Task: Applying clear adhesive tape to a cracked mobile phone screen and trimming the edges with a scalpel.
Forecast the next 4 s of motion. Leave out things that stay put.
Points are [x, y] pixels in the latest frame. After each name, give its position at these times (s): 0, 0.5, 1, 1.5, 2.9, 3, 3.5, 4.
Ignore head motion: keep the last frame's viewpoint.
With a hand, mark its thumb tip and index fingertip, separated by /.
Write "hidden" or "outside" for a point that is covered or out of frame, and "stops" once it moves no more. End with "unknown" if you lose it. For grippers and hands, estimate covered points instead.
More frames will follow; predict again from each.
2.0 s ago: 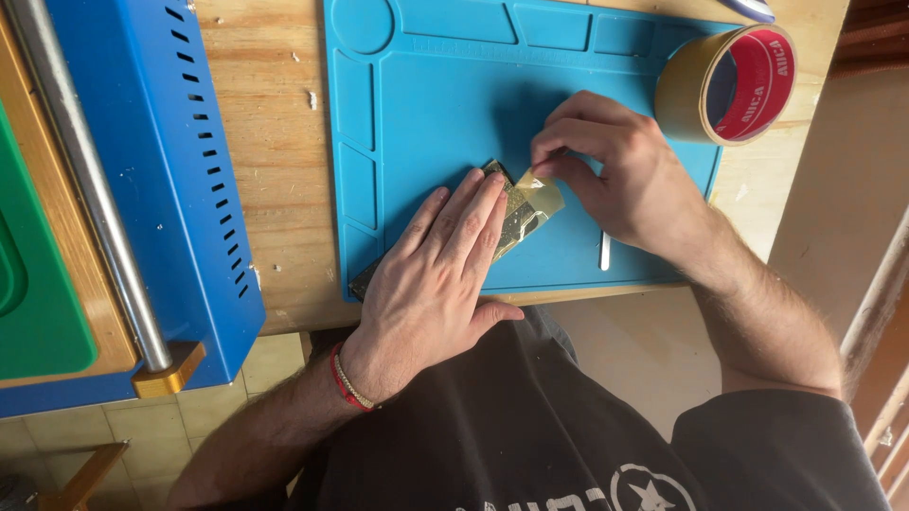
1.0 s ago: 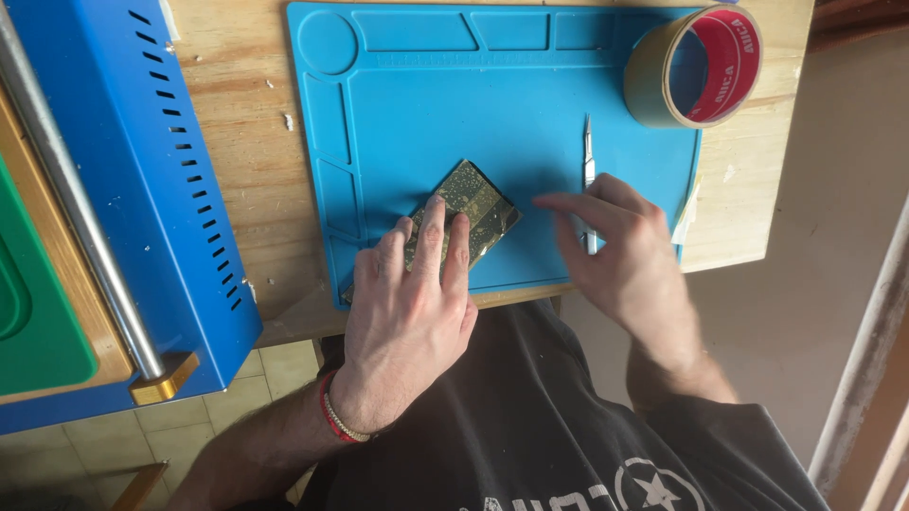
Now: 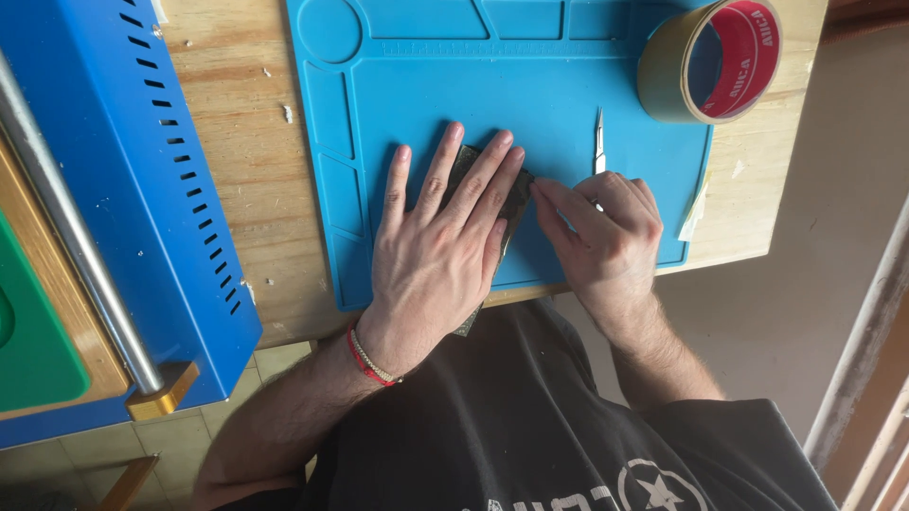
cracked phone screen covered in tape: [469, 238] [469, 238] [469, 238] [469, 238] [485, 228] [487, 231] [480, 234] [478, 233]
small piece of tan tape: [583, 213] [593, 207] [591, 204] [588, 202] [610, 186] [603, 187] [591, 204] [586, 213]
left hand: [507, 219]/[520, 150] [507, 219]/[523, 151] [507, 217]/[521, 151] [510, 216]/[522, 153] [546, 173]/[545, 187] [543, 177]/[537, 203] [532, 176]/[527, 189] [519, 185]/[523, 202]
right hand: [540, 184]/[542, 186] [554, 175]/[556, 172] [547, 181]/[549, 180] [551, 179]/[551, 167] [570, 201]/[569, 176] [560, 201]/[559, 183] [550, 211]/[544, 185] [547, 234]/[544, 192]

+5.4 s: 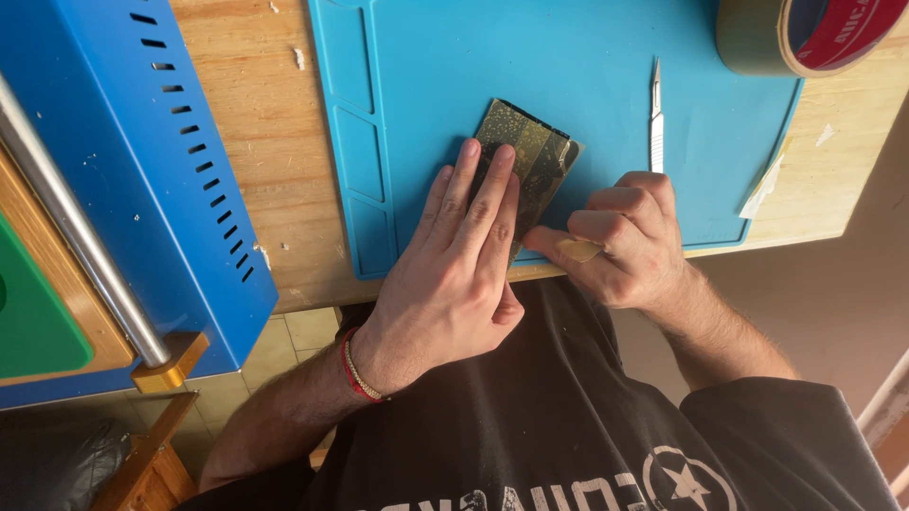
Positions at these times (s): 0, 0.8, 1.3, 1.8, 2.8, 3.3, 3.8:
small piece of tan tape: [579, 250] [579, 212] [600, 241] [606, 194] [587, 249] [636, 169] [668, 175]
right hand: [526, 231]/[553, 240] [539, 206]/[532, 222] [524, 238]/[535, 240] [576, 203]/[559, 219] [534, 222]/[542, 239] [582, 177]/[570, 179] [603, 185]/[579, 167]

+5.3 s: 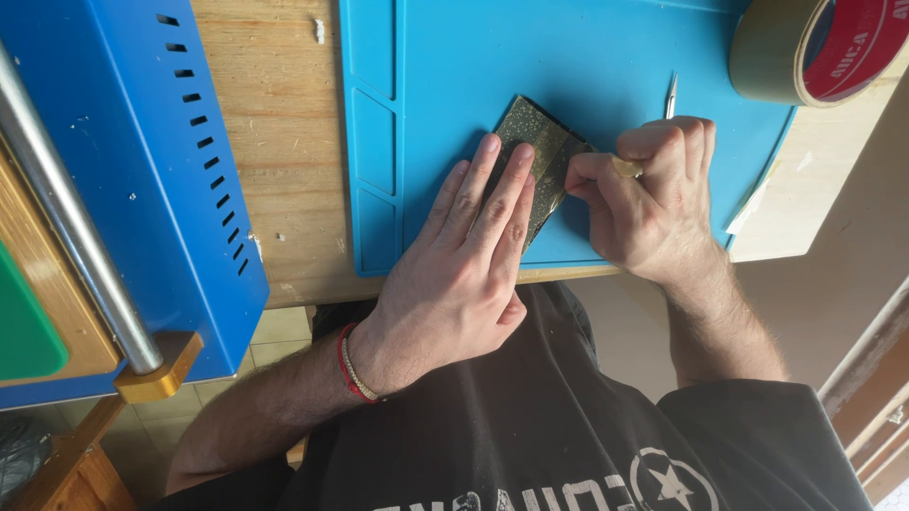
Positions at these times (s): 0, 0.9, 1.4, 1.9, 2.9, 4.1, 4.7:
small piece of tan tape: [626, 168] [624, 198] [623, 178] [633, 198] [620, 175] [608, 188] [631, 195]
right hand: [598, 158]/[580, 174] [556, 188]/[593, 188] [595, 161]/[573, 185] [552, 197]/[584, 197] [579, 190]/[570, 186] [588, 198]/[561, 201] [552, 198]/[546, 203]

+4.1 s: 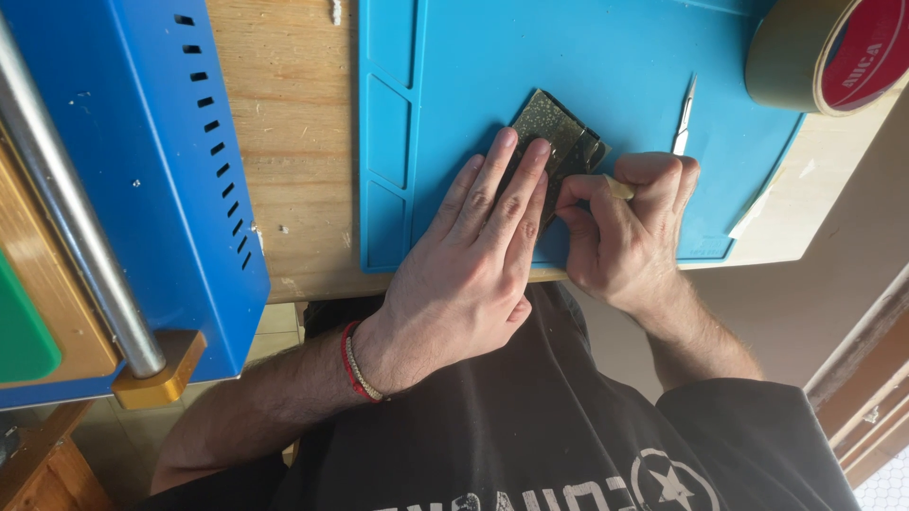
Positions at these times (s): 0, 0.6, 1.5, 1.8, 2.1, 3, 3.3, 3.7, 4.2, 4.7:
small piece of tan tape: [618, 187] [642, 196] [646, 181] [646, 182] [644, 170] [685, 182] [641, 190] [642, 181] [725, 172] [655, 199]
right hand: [597, 197]/[569, 200] [562, 196]/[556, 201] [580, 170]/[567, 188] [590, 173]/[572, 190] [590, 185]/[581, 186] [582, 210]/[598, 177] [581, 174]/[566, 191] [582, 191]/[574, 190] [608, 204]/[628, 161] [603, 185]/[579, 201]

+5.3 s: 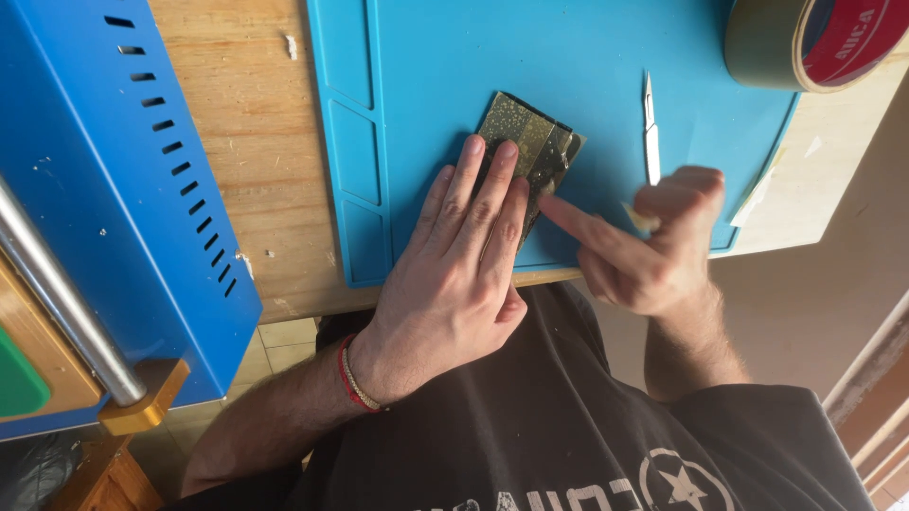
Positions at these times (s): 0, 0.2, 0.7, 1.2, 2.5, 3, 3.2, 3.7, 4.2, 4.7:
cracked phone screen covered in tape: [497, 199] [497, 199] [497, 199] [497, 199] [506, 207] [560, 196] [576, 182] [577, 182] [571, 177] [571, 177]
small piece of tan tape: [642, 219] [673, 221] [614, 270] [595, 348] hidden hidden hidden hidden hidden hidden
metal scalpel: [652, 149] [652, 149] [652, 149] [652, 149] [654, 163] [665, 184] [699, 180] hidden hidden hidden
left hand: [489, 277]/[523, 182] [488, 276]/[524, 182] [564, 276]/[550, 202] [630, 363]/[629, 350] [472, 309]/[487, 310] [588, 318]/[563, 336] [620, 292]/[611, 326] [635, 242]/[566, 196] [629, 235]/[565, 193] [631, 234]/[561, 198]
right hand: [585, 211]/[554, 214] [631, 223]/[596, 232] [656, 265]/[645, 270] [605, 329]/[595, 327] [645, 189]/[657, 196] [655, 190]/[667, 199] [682, 203]/[680, 187] [648, 173]/[639, 141] [622, 183]/[612, 146] [630, 206]/[621, 169]

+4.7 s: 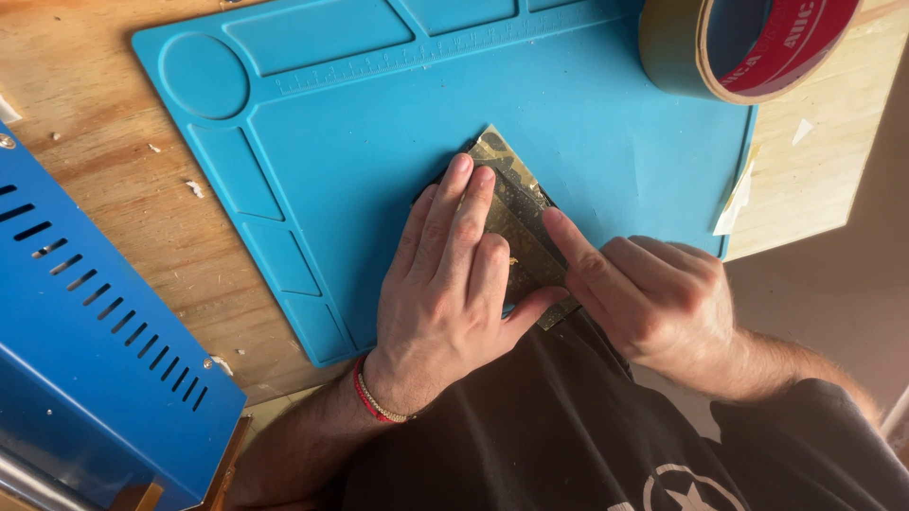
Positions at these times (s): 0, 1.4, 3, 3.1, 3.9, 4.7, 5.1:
cracked phone screen covered in tape: [507, 230] [501, 250] [463, 279] stops
small piece of tan tape: hidden hidden hidden hidden hidden [463, 419] [424, 389]
narrow strip of tan tape: hidden hidden hidden hidden [506, 42] [543, 397] [501, 386]
left hand: [575, 283]/[496, 257] [563, 335]/[533, 346] [476, 361]/[454, 378] [477, 361]/[453, 377] [472, 355]/[457, 374] [531, 395]/[484, 413] [517, 396]/[427, 418]
right hand: [578, 248]/[554, 216] [611, 193]/[602, 201] [545, 224]/[540, 209] [530, 252]/[530, 222] outside/[577, 21] [551, 382]/[554, 386] [516, 378]/[525, 382]

